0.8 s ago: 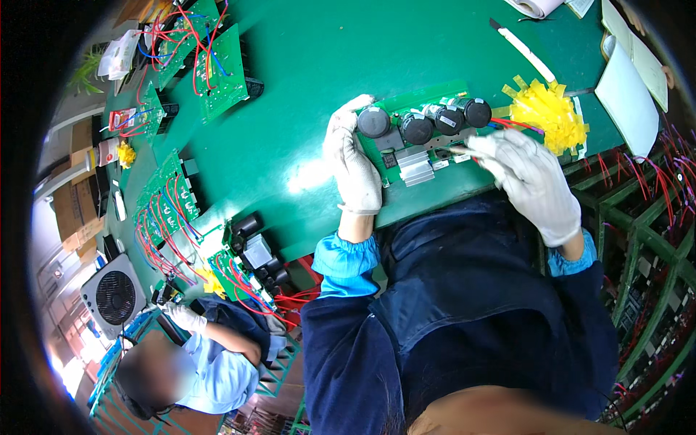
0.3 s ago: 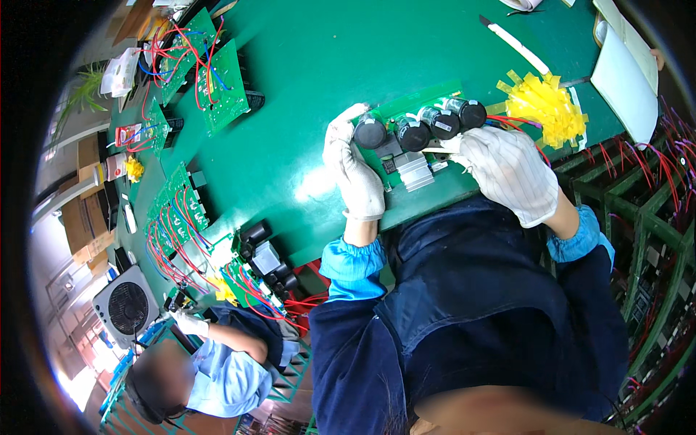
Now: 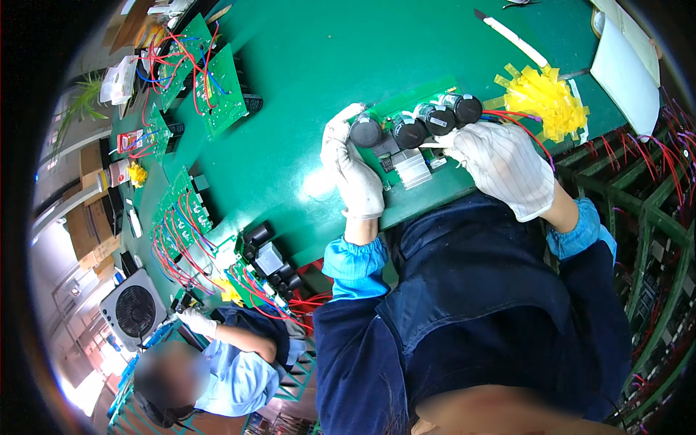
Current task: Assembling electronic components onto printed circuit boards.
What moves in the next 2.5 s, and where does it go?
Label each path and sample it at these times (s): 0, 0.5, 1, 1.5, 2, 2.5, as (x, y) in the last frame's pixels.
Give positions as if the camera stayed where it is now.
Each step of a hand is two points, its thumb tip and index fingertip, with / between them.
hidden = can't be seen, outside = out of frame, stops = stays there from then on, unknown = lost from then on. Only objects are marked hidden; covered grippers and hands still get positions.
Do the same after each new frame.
thin pen-like hand tool: (442, 146) (442, 149) (445, 148) (447, 143) (503, 132) (482, 123)
right hand: (461, 153)/(453, 139) (465, 154)/(458, 141) (476, 157)/(464, 139) (490, 150)/(471, 136) (531, 140)/(523, 125) (513, 139)/(515, 126)

